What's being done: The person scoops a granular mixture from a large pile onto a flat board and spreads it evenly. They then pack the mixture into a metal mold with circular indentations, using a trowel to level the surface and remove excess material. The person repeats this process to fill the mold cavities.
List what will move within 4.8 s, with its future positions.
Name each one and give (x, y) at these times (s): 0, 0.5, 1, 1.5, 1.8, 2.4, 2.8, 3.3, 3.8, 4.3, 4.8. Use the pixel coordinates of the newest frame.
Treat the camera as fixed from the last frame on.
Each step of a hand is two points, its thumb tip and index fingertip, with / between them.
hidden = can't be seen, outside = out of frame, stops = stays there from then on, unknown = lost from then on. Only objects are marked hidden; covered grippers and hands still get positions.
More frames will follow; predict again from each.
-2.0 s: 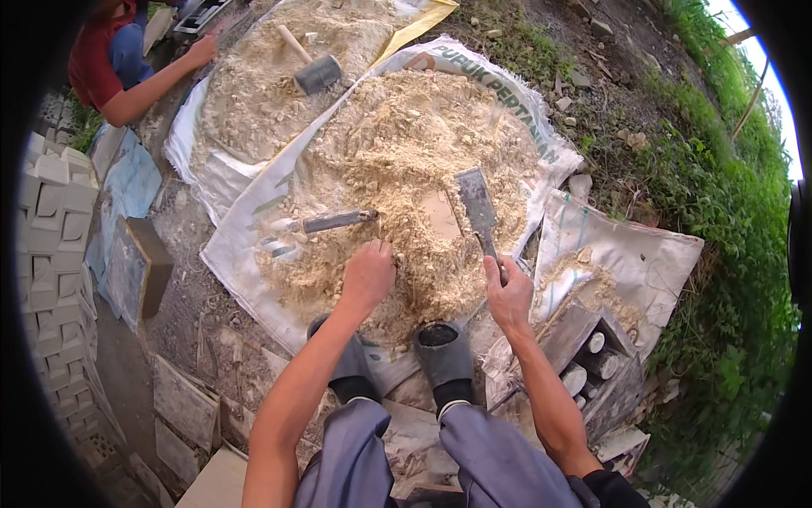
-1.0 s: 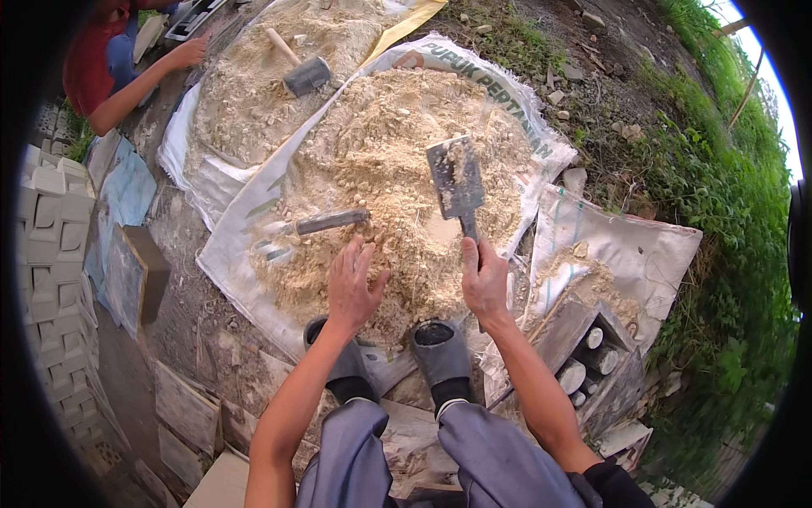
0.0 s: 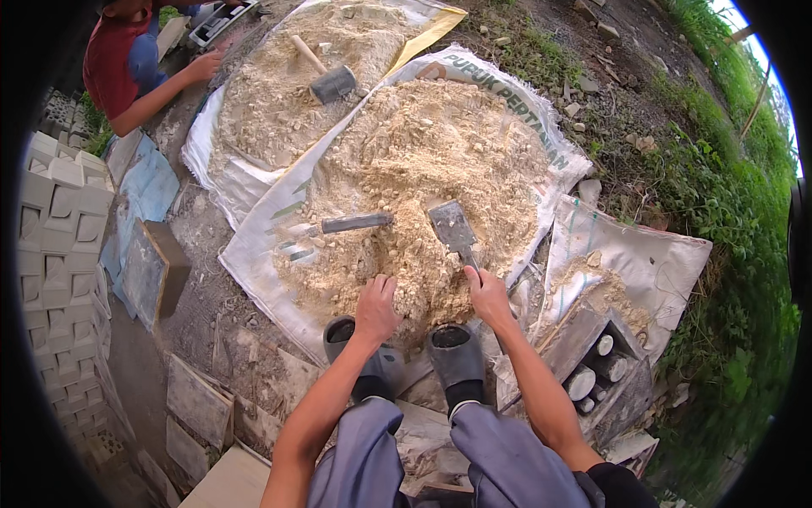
flat metal paddle trowel: (458, 241) (461, 239) (480, 180) (480, 230) (460, 241) (486, 172) (483, 265) (458, 248) (520, 194) (473, 269) (451, 239)
left hand: (398, 309)/(394, 277) (414, 238)/(401, 214) (416, 290)/(407, 260) (399, 263)/(390, 251) (415, 237)/(401, 235) (393, 240)/(382, 223) (422, 293)/(409, 274) (409, 265)/(398, 258) (404, 209)/(400, 204) (434, 301)/(406, 262) (430, 299)/(413, 271)
right hand: (469, 266)/(477, 286) (472, 268)/(481, 287) (484, 228)/(492, 253) (496, 260)/(504, 285) (471, 269)/(479, 287) (491, 220)/(487, 251) (501, 288)/(510, 310) (472, 274)/(485, 292) (532, 238)/(525, 274) (489, 294)/(497, 316) (465, 261)/(476, 282)

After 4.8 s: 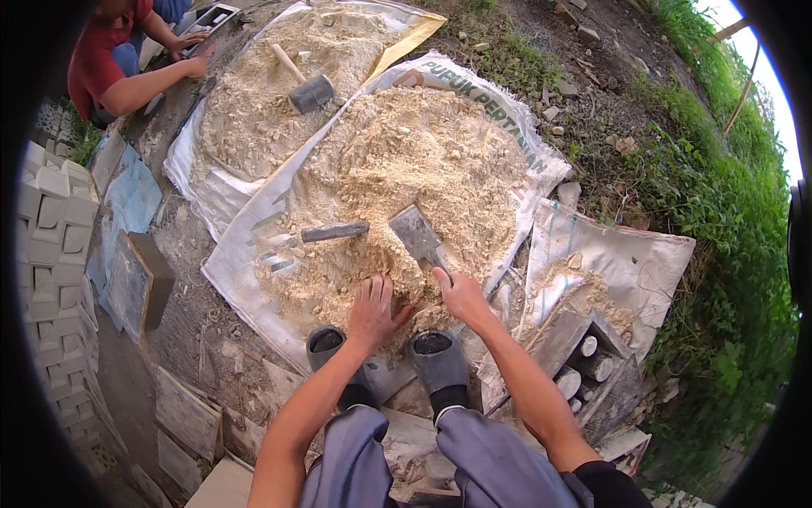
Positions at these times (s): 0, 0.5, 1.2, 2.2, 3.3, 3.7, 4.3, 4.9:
flat metal paddle trowel: (424, 246) (463, 254) (438, 273) (471, 268) (452, 234) (429, 279) (459, 268) (427, 208)
left hand: (407, 307)/(388, 281) (419, 239)/(401, 235) (399, 326)/(369, 285) (421, 261)/(406, 242) (413, 318)/(372, 267) (409, 307)/(368, 260) (389, 292)/(390, 269) (415, 324)/(382, 279)
right hand: (439, 268)/(452, 288) (476, 288)/(480, 315) (455, 297)/(466, 320) (483, 298)/(486, 327) (469, 274)/(480, 301) (447, 304)/(459, 329) (475, 299)/(477, 330) (443, 248)/(448, 270)

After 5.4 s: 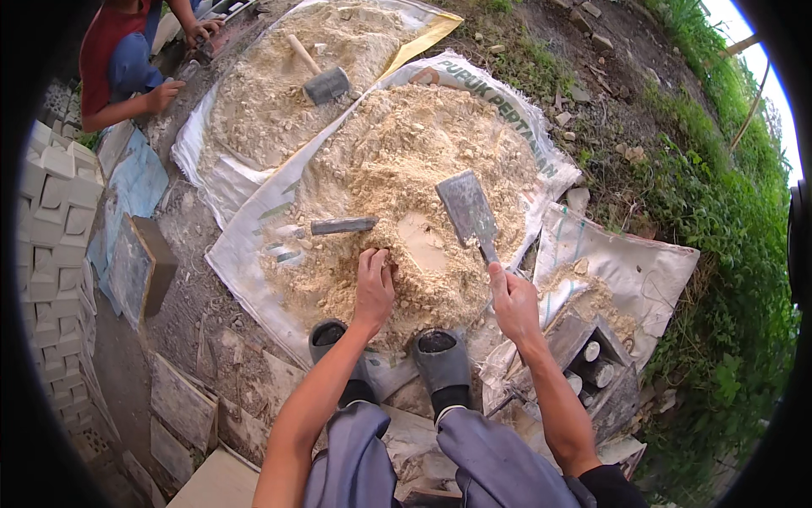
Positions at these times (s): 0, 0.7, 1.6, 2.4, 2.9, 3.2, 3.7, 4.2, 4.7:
flat metal paddle trowel: (475, 224) (483, 249) (468, 273) (474, 269) (432, 210) (456, 286) (456, 177) (477, 301) (472, 243)
left hand: (389, 270)/(385, 253) (398, 235)/(392, 217) (388, 274)/(353, 247) (425, 257)/(419, 240) (422, 317)/(427, 303) (406, 268)/(404, 254) (371, 255)/(369, 246) (373, 268)/(369, 249) (406, 248)/(410, 225)
right hand: (491, 266)/(499, 297) (498, 286)/(503, 320) (482, 305)/(484, 336) (488, 302)/(487, 330) (452, 250)/(463, 278) (478, 314)/(487, 337) (471, 233)/(473, 269) (494, 331)/(496, 361) (490, 280)/(489, 318)

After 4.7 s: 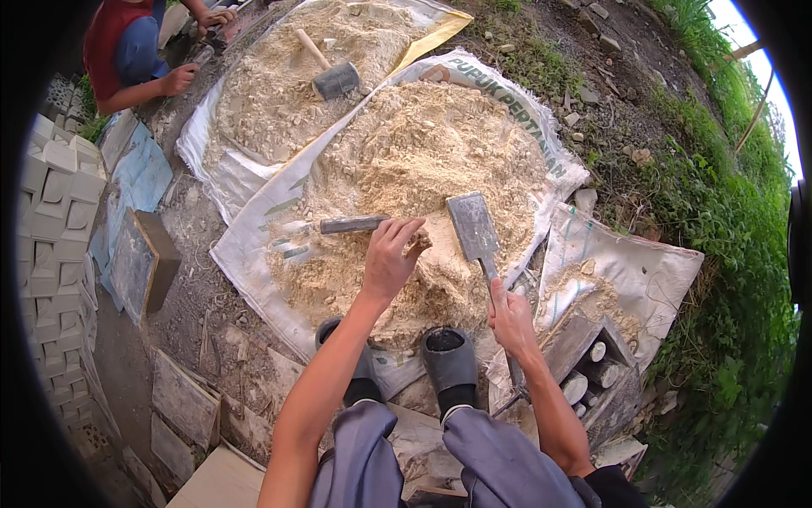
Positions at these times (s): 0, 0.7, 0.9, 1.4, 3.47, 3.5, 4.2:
flat metal paddle trowel: (480, 243) (466, 280) (469, 279) (491, 238) (473, 266) (474, 265) (464, 237)
left hand: (413, 247)/(417, 224) (370, 282)/(360, 258) (370, 275)/(359, 254) (401, 244)/(389, 225) (431, 256)/(419, 237) (438, 252)/(427, 232) (421, 285)/(419, 273)
right hand: (498, 279)/(496, 317) (490, 303)/(497, 327) (488, 306)/(496, 333) (510, 279)/(509, 312) (488, 298)/(483, 331) (489, 298)/(485, 331) (484, 272)/(485, 303)

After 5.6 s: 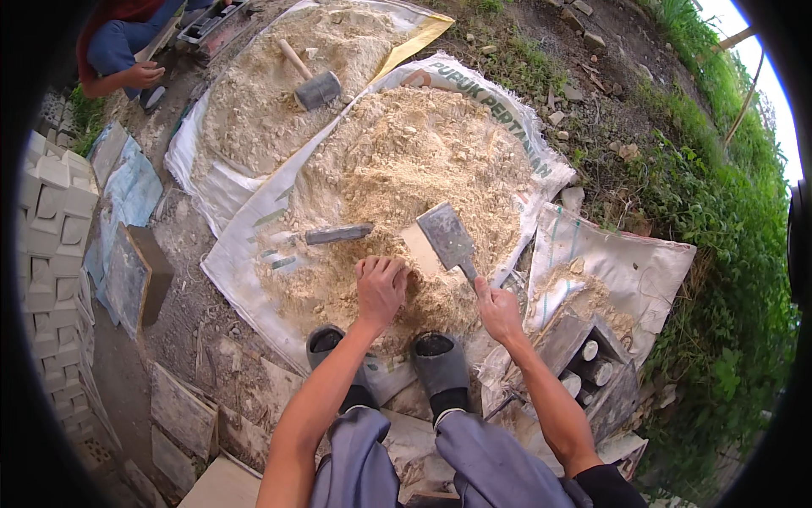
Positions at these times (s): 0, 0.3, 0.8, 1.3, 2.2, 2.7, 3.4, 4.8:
flat metal paddle trowel: (454, 250) (450, 272) (455, 267) (463, 246) (469, 243) (495, 261) (469, 248) (475, 209)
left hand: (405, 272)/(402, 264) (405, 232)/(398, 225) (410, 256)/(415, 240) (403, 297)/(397, 273) (441, 279)/(431, 226) (421, 242)/(431, 208) (386, 236)/(396, 221) (416, 248)/(408, 245)
right hand: (476, 279)/(483, 309) (470, 293)/(478, 317) (472, 288)/(477, 321) (478, 283)/(474, 317) (489, 279)/(489, 310) (506, 294)/(502, 328) (485, 291)/(486, 312) (468, 270)/(478, 259)

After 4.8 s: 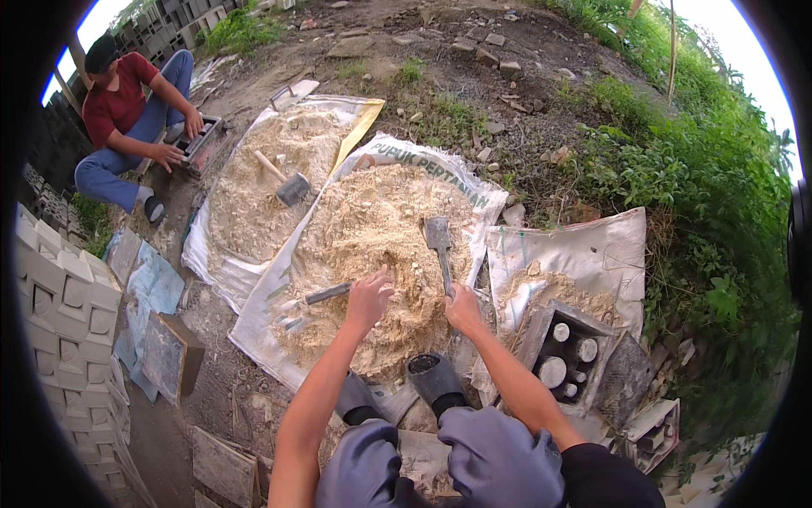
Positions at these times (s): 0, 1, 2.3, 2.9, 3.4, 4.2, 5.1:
flat metal paddle trowel: (440, 246) (464, 257) (451, 243) (466, 226) (667, 277) (632, 347) (624, 339)
left hand: (394, 285)/(388, 284) (531, 324)/(507, 305) (471, 303)/(454, 289) (463, 242)/(461, 253) (613, 287)/(600, 280) (608, 355)/(594, 322) (601, 313)/(599, 316)
right hand: (448, 296)/(455, 285) (598, 360)/(607, 361) (601, 364)/(606, 368) (615, 362)/(622, 356) (679, 319)/(697, 289) (635, 349)/(632, 349) (625, 337)/(634, 357)

